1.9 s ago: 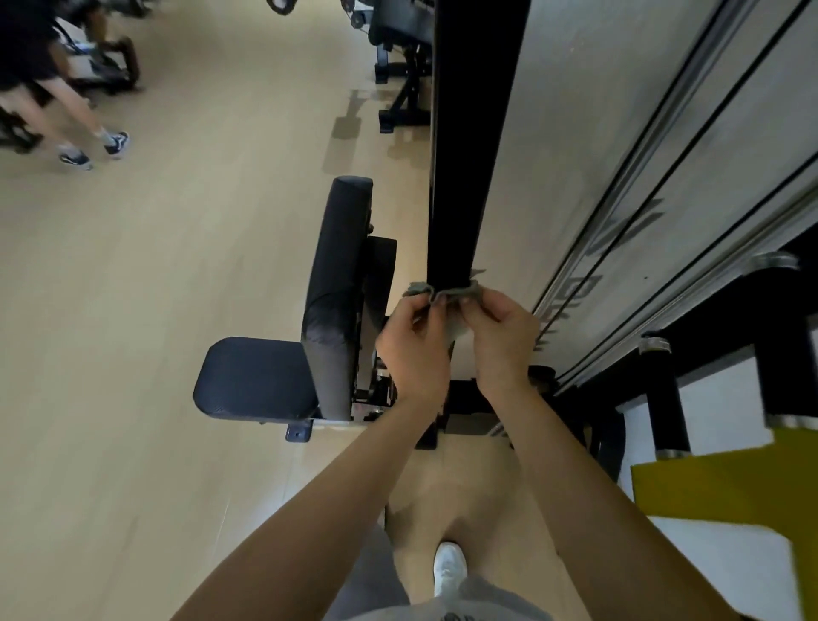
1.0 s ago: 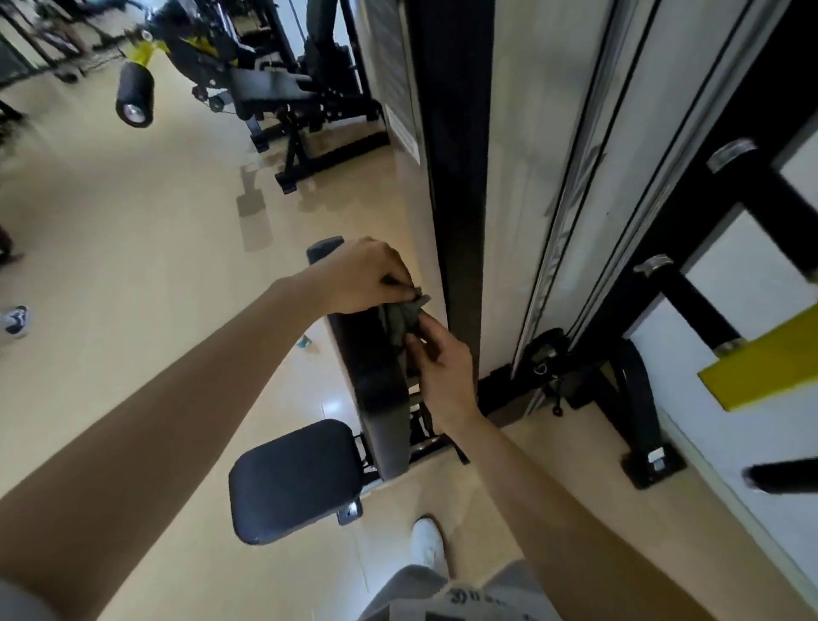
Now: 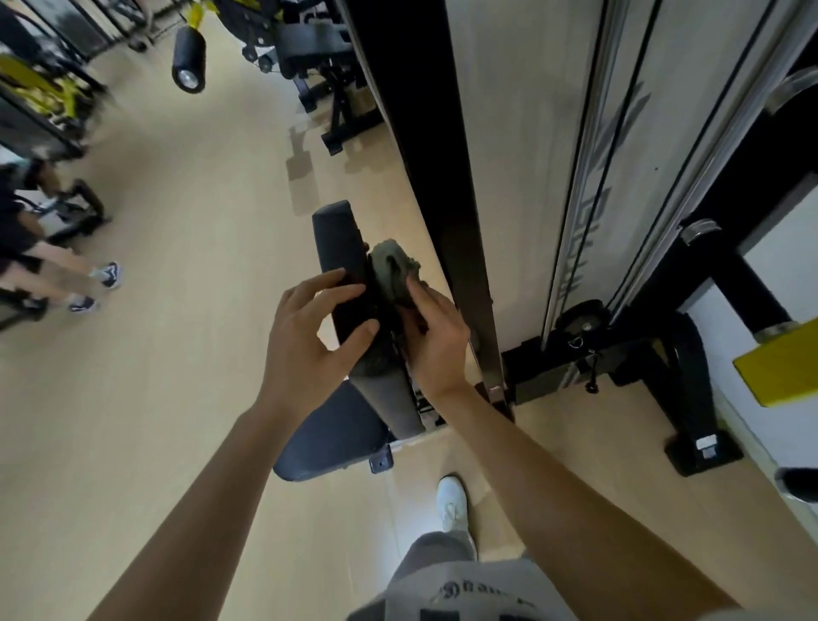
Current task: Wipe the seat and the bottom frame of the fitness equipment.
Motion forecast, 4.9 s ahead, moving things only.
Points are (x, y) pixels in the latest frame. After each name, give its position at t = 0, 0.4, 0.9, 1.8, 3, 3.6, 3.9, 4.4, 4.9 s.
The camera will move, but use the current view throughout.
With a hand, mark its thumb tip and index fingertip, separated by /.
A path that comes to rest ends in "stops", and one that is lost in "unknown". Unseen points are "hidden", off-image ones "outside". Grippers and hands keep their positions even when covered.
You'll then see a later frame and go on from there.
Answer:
gray-green cleaning cloth: (394, 270) (416, 315) (414, 305) (443, 343) (438, 361) (442, 348) (450, 357) (429, 369) (422, 347)
left hand: (369, 321)/(362, 289) (374, 338)/(357, 299) stops
right hand: (408, 311)/(412, 280) (404, 329)/(411, 327) (401, 318)/(412, 289) (452, 362)/(451, 339) (441, 361)/(440, 348) (447, 351)/(440, 348) (462, 367)/(453, 353) (428, 368)/(422, 360) (420, 349)/(411, 340)

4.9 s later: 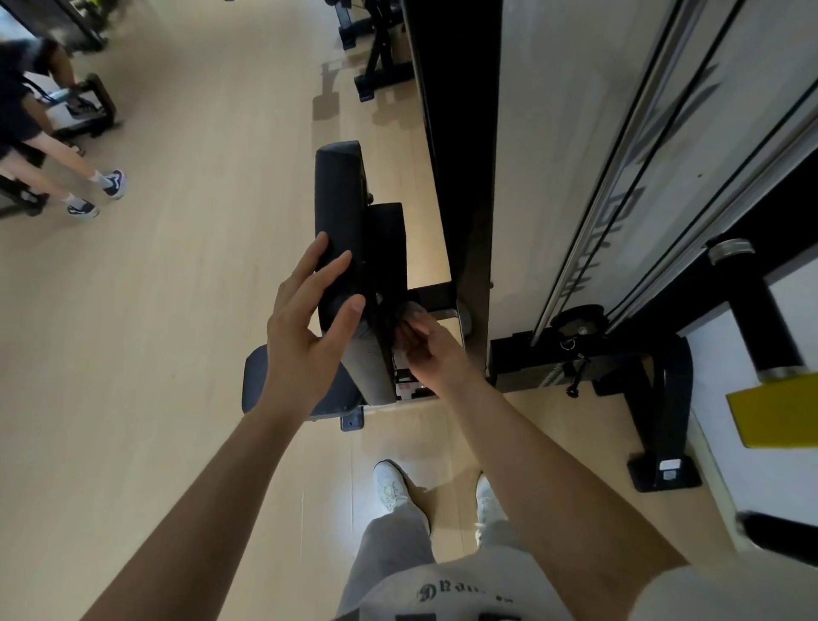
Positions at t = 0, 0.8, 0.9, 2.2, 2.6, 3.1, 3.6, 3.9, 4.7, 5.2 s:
gray-green cleaning cloth: (409, 318) (474, 422) (474, 442) (474, 317) (476, 338) (477, 367) (475, 387) (478, 391) (477, 393) (477, 381)
left hand: (353, 296)/(343, 255) (485, 458)/(448, 405) (481, 464)/(446, 420) (448, 308)/(446, 302) (466, 332)/(457, 330) (471, 364)/(465, 361) (472, 385)/(469, 385) (475, 389)/(470, 388) (473, 391)/(470, 387) (470, 380)/(471, 379)
right hand: (407, 319)/(400, 308) (476, 397)/(487, 409) (473, 408)/(481, 423) (501, 295)/(494, 280) (486, 331)/(483, 320) (482, 364)/(482, 352) (480, 388)/(481, 377) (482, 392)/(480, 380) (483, 391)/(479, 381) (483, 384)/(488, 368)

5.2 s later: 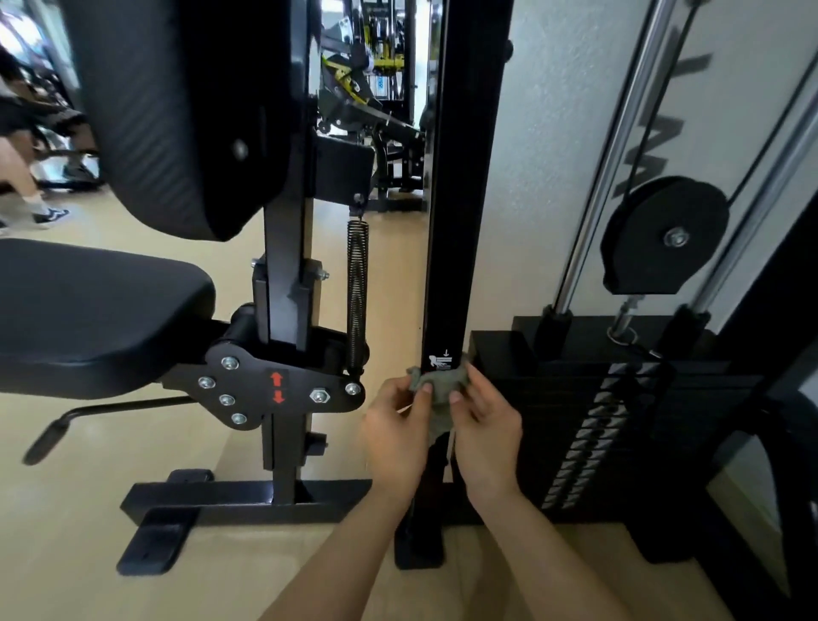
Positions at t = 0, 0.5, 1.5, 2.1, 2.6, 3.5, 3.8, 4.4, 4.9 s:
gray-green cleaning cloth: (438, 391) (429, 313) (307, 304) (350, 151) (356, 334) (281, 407) (309, 398) (256, 387) (298, 446)
left hand: (423, 386)/(425, 382) (397, 305)/(399, 290) (279, 326)/(283, 323) (325, 189)/(304, 149) (315, 331)/(331, 312) (248, 387)/(241, 384) (290, 405)/(277, 390) (237, 394)/(229, 388) (279, 455)/(272, 450)
right hand: (451, 397)/(465, 360) (447, 311)/(458, 276) (308, 341)/(289, 327) (349, 191)/(331, 165) (364, 328)/(355, 314) (303, 388)/(295, 370) (335, 400)/(324, 385) (276, 396)/(264, 369) (307, 436)/(305, 435)

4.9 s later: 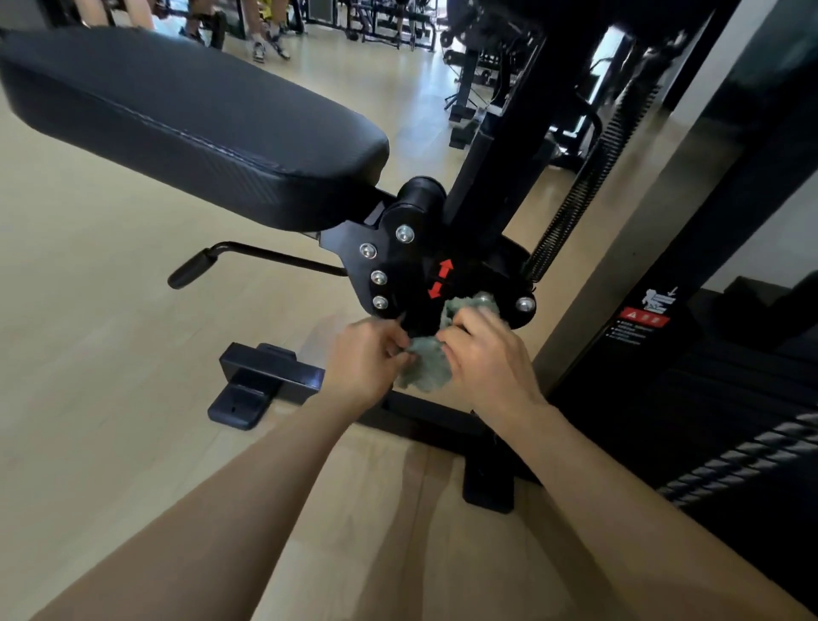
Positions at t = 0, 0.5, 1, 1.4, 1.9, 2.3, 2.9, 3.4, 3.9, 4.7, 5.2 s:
gray-green cleaning cloth: (435, 351) (409, 345) (377, 406) (376, 393) (368, 427) (465, 415) (411, 400) (469, 421) (445, 420) (504, 425) (532, 373)
left hand: (410, 354)/(406, 347) (396, 330)/(391, 333) (359, 392)/(360, 392) (362, 377)/(368, 370) (359, 420)/(365, 415) (374, 390)/(375, 395) (392, 367)/(381, 366) (390, 369)/(380, 372) (389, 368)/(378, 369) (498, 421)/(502, 414) (535, 373)/(531, 369)
right hand: (449, 344)/(448, 341) (423, 340)/(430, 334) (391, 406)/(393, 402) (389, 388)/(396, 375) (374, 433)/(382, 415) (455, 425)/(465, 402) (387, 448)/(385, 402) (459, 453)/(457, 416) (453, 446)/(440, 427) (507, 424)/(522, 407) (563, 389)/(608, 374)

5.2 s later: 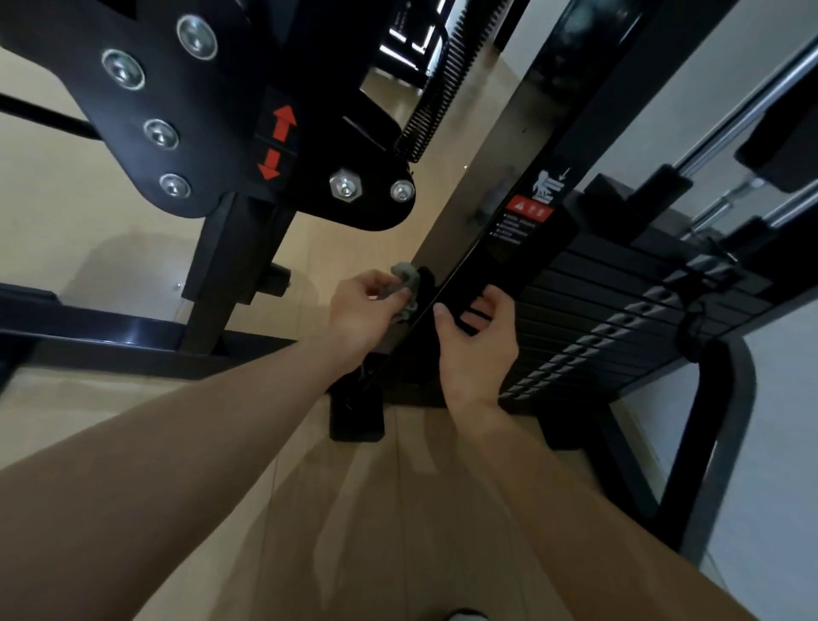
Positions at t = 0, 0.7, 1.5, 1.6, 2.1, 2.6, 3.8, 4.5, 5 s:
gray-green cleaning cloth: (404, 289) (396, 325) (332, 412) (313, 415) (316, 384) (317, 388) (135, 342) (64, 314) (110, 325)
left hand: (406, 289)/(402, 286) (397, 301)/(393, 312) (337, 383)/(341, 392) (317, 384)/(320, 396) (204, 308)/(195, 294) (196, 301)/(191, 294) (122, 322)/(123, 314) (91, 336)/(79, 321) (121, 353)/(118, 334)
right hand: (440, 302)/(484, 282) (439, 306)/(469, 292) (334, 409)/(341, 389) (321, 412)/(327, 397) (332, 356)/(324, 384) (329, 378)/(328, 384) (242, 321)/(277, 304) (199, 314)/(259, 258) (224, 301)/(262, 260)

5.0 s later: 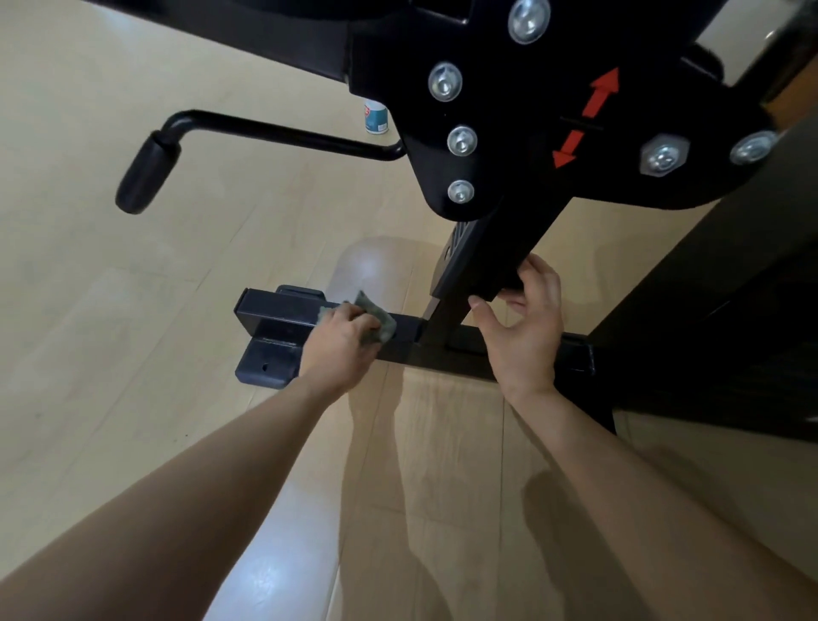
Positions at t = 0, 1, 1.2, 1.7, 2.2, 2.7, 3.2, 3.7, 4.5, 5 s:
gray-green cleaning cloth: (368, 319) (361, 343) (341, 340) (329, 342) (430, 345) (475, 310) (533, 190) outside (684, 11) (560, 175)
left hand: (377, 343)/(373, 327) (339, 335)/(353, 346) (296, 319)/(328, 334) (284, 308)/(326, 332) (395, 319)/(424, 343) (454, 296)/(469, 303) (512, 190)/(515, 216) outside (652, 56)/(640, 59) (562, 204)/(523, 174)
right hand: (470, 299)/(506, 255) (478, 302)/(506, 258) (479, 303)/(506, 258) (482, 305)/(507, 257) (490, 311)/(512, 252) (481, 321)/(519, 264) (548, 221)/(564, 198) outside (727, 71)/(746, 43) (603, 203)/(599, 207)

